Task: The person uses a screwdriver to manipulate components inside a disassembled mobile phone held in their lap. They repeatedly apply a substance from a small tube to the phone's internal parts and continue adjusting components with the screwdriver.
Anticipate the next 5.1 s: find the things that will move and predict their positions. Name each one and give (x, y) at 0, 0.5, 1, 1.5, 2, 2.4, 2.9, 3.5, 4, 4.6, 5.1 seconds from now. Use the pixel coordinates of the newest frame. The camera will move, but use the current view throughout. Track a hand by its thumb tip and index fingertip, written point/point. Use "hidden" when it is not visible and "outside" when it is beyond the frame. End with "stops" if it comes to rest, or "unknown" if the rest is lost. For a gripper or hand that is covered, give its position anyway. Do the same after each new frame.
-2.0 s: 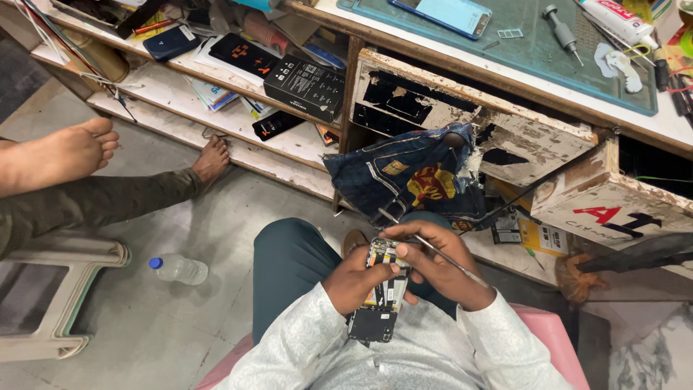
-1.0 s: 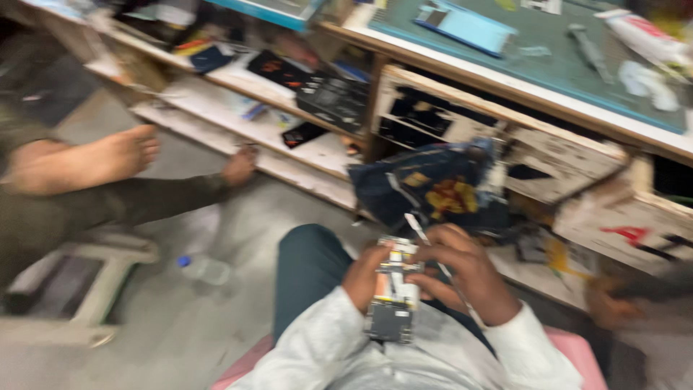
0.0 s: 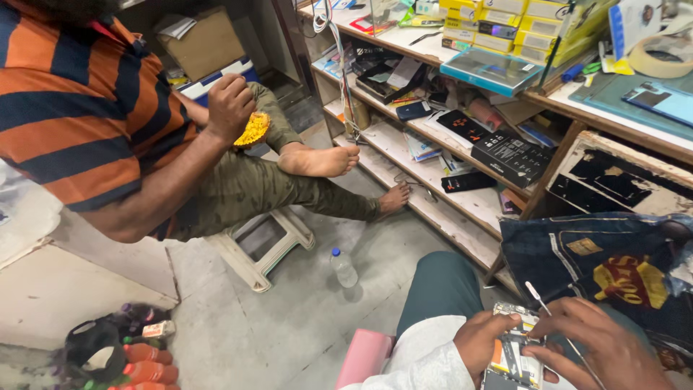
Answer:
disassembled mobile phone: (513, 352) (498, 354) (500, 359) (497, 372) (500, 372) (500, 373) (501, 376) (501, 376) (501, 375) (498, 369) (496, 368)
thin metal pry tool: (565, 337) (572, 334) (586, 339) (590, 333) (583, 336) (582, 336) (581, 334) (577, 331) (571, 328) (564, 325) (565, 334)
small black phone speaker module: (516, 337) (505, 333) (507, 336) (506, 342) (509, 348) (509, 348) (509, 351) (509, 350) (509, 349) (503, 342) (497, 340)
left hand: (509, 317)/(516, 323) (497, 319)/(519, 326) (499, 321)/(521, 331) (501, 326)/(522, 330) (501, 325)/(518, 331) (501, 325)/(520, 333) (503, 328)/(528, 337) (504, 327)/(528, 337) (503, 326)/(528, 337) (491, 315)/(519, 327) (475, 313)/(507, 326)
right hand: (536, 356)/(544, 340) (536, 321)/(526, 301) (537, 323)/(527, 312) (539, 330)/(535, 320) (532, 334)/(530, 327) (531, 334)/(528, 327) (532, 334)/(529, 326) (533, 331)/(528, 324) (533, 331)/(527, 322) (528, 331)/(520, 307) (525, 335)/(515, 314)

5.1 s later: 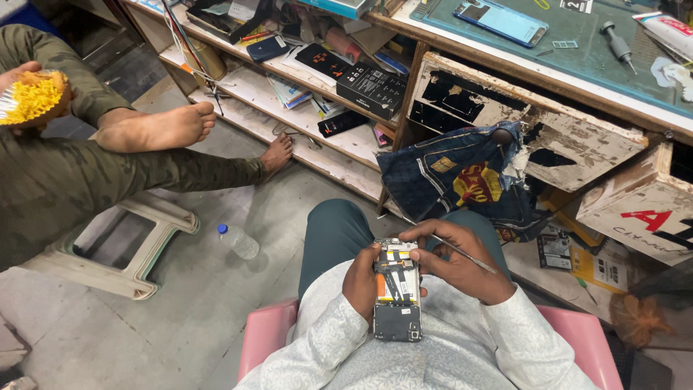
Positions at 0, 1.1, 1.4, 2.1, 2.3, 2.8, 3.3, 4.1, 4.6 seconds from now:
disassembled mobile phone: (397, 290) (399, 293) (400, 293) (407, 302) (407, 301) (402, 299) (398, 294) (406, 294) (405, 294)
thin metal pry tool: (446, 244) (448, 244) (451, 242) (462, 260) (453, 256) (458, 292) (463, 336) (498, 247) (491, 246)
small black phone speaker module: (397, 265) (399, 269) (400, 269) (416, 306) (415, 345) (410, 342) (406, 336) (454, 250) (444, 247)
left hand: (374, 247)/(404, 250) (372, 248)/(402, 249) (382, 252)/(402, 247) (401, 259)/(413, 271) (397, 258)/(416, 265) (391, 256)/(408, 266) (384, 252)/(411, 256) (392, 249)/(414, 250) (395, 249)/(418, 249)
right hand: (415, 254)/(406, 237) (415, 261)/(409, 243) (423, 249)/(413, 239) (413, 256)/(413, 256) (413, 253)/(413, 252) (431, 319)/(430, 299) (428, 342)/(430, 323) (466, 266)/(483, 256) (459, 263)/(468, 252)

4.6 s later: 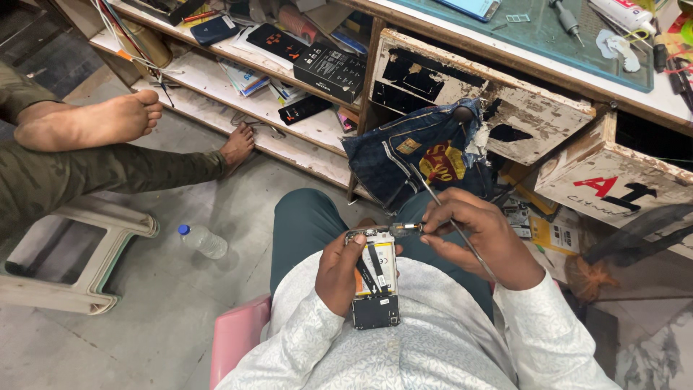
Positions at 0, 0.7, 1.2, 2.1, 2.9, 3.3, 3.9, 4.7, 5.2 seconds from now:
thin metal pry tool: (454, 223) (455, 222) (452, 226) (442, 227) (438, 231) (433, 230) (441, 223) (423, 230) (416, 234)
small black phone speaker module: (408, 229) (409, 227) (405, 228) (392, 233) (388, 234) (382, 238) (390, 227) (371, 233) (369, 234)
left hand: (361, 235)/(383, 232) (361, 235)/(382, 241) (349, 227)/(379, 245) (359, 226)/(378, 234) (348, 223)/(382, 231) (349, 227)/(384, 228) (355, 229)/(380, 227) (337, 226)/(377, 229) (343, 228)/(377, 233)
right hand: (423, 242)/(432, 231) (425, 240)/(432, 231) (422, 242)/(429, 233) (412, 249)/(419, 234) (410, 244)/(411, 234) (404, 243)/(408, 234) (410, 231)/(412, 227) (396, 237)/(388, 230) (389, 238)/(385, 228)

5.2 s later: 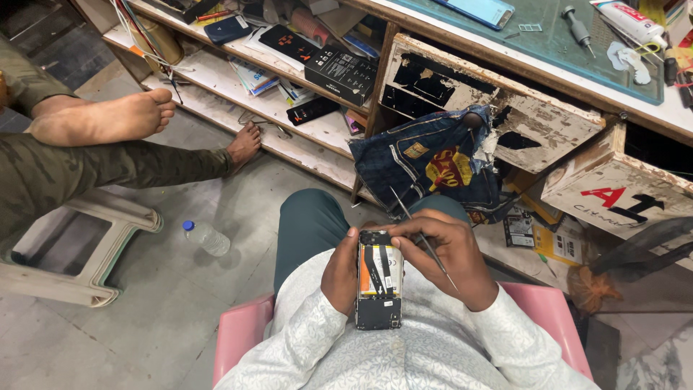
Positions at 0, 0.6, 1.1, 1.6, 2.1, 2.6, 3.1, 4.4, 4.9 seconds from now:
disassembled mobile phone: (378, 280) (380, 280) (380, 280) (384, 288) (387, 283) (395, 273) (403, 271) (431, 264) (420, 261)
thin metal pry tool: (423, 238) (419, 243) (426, 227) (436, 249) (440, 253) (457, 247) (455, 266) (645, 4) hidden
small black phone speaker module: (376, 237) (380, 238) (381, 239) (387, 252) (384, 260) (391, 260) (397, 261) (434, 252) (422, 255)
left hand: (350, 230)/(383, 236) (364, 232)/(393, 235) (363, 232)/(392, 236) (367, 244)/(379, 257) (383, 264)/(389, 260) (385, 265)/(390, 254) (393, 266)/(395, 254) (426, 248)/(444, 240) (423, 248)/(441, 246)
right hand: (396, 242)/(393, 231) (393, 244)/(392, 231) (395, 242)/(400, 227) (404, 258)/(403, 255) (411, 262)/(409, 254) (420, 263)/(423, 233) (416, 270)/(422, 254) (628, 30)/(645, 38) (588, 35)/(601, 29)

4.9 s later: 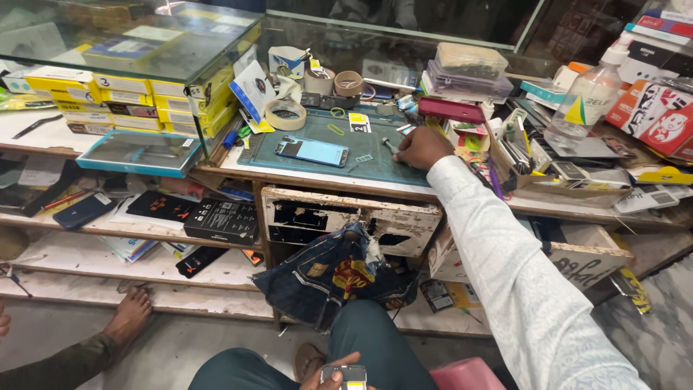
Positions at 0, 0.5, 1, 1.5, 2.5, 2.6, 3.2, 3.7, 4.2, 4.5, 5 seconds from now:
disassembled mobile phone: (345, 380) outside outside outside outside outside outside outside outside outside outside
small black phone speaker module: (345, 373) (342, 370) (335, 370) (335, 368) (337, 371) (337, 370) (339, 371) (337, 372) (339, 371) (339, 376) (295, 366)
gray precision screwdriver: (394, 149) (425, 131) (431, 139) (423, 143) (421, 142) (420, 142) (421, 145) (417, 145) (422, 142) (432, 158) (348, 292)
left hand: (343, 366)/(360, 353) (336, 368)/(352, 353) (327, 370)/(343, 356) (328, 368)/(343, 355) (329, 370)/(345, 358) (330, 370)/(346, 358) (331, 369)/(346, 358) (332, 369)/(348, 359) (332, 369)/(348, 360) (331, 374)/(346, 361) (292, 371)/(303, 341)
right hand: (398, 159)/(405, 152) (416, 140)/(426, 131) (415, 145)/(439, 127) (410, 146)/(437, 124) (408, 146)/(435, 122) (407, 146)/(432, 124) (407, 146)/(432, 126) (405, 149)/(429, 128) (409, 145)/(434, 127) (422, 157)/(447, 138) (349, 301)/(358, 255)

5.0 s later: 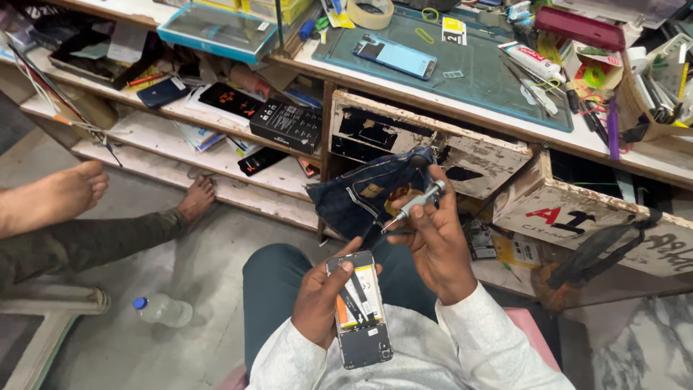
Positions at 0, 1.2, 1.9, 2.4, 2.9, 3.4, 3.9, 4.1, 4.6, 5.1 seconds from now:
disassembled mobile phone: (358, 309) (374, 328) (375, 330) stops
small black phone speaker module: (351, 261) (372, 283) (372, 285) (372, 286) (373, 288) hidden hidden hidden hidden hidden
gray precision screwdriver: (416, 204) (403, 245) (394, 256) (396, 255) (399, 254) (384, 279) (377, 282) stops
left hand: (349, 263)/(360, 242) (375, 285)/(379, 257) (378, 289)/(384, 273) (380, 287)/(387, 275) (383, 289)/(391, 278) (376, 290)/(384, 276) (376, 290)/(388, 278) stops
right hand: (419, 209)/(433, 168) (394, 256)/(421, 207) (385, 267)/(407, 223) (386, 268)/(408, 223) (386, 264)/(408, 219) (373, 287)/(398, 254) (377, 298)/(382, 265) (374, 293)/(379, 262) (372, 295)/(373, 267) (376, 298)/(373, 265)

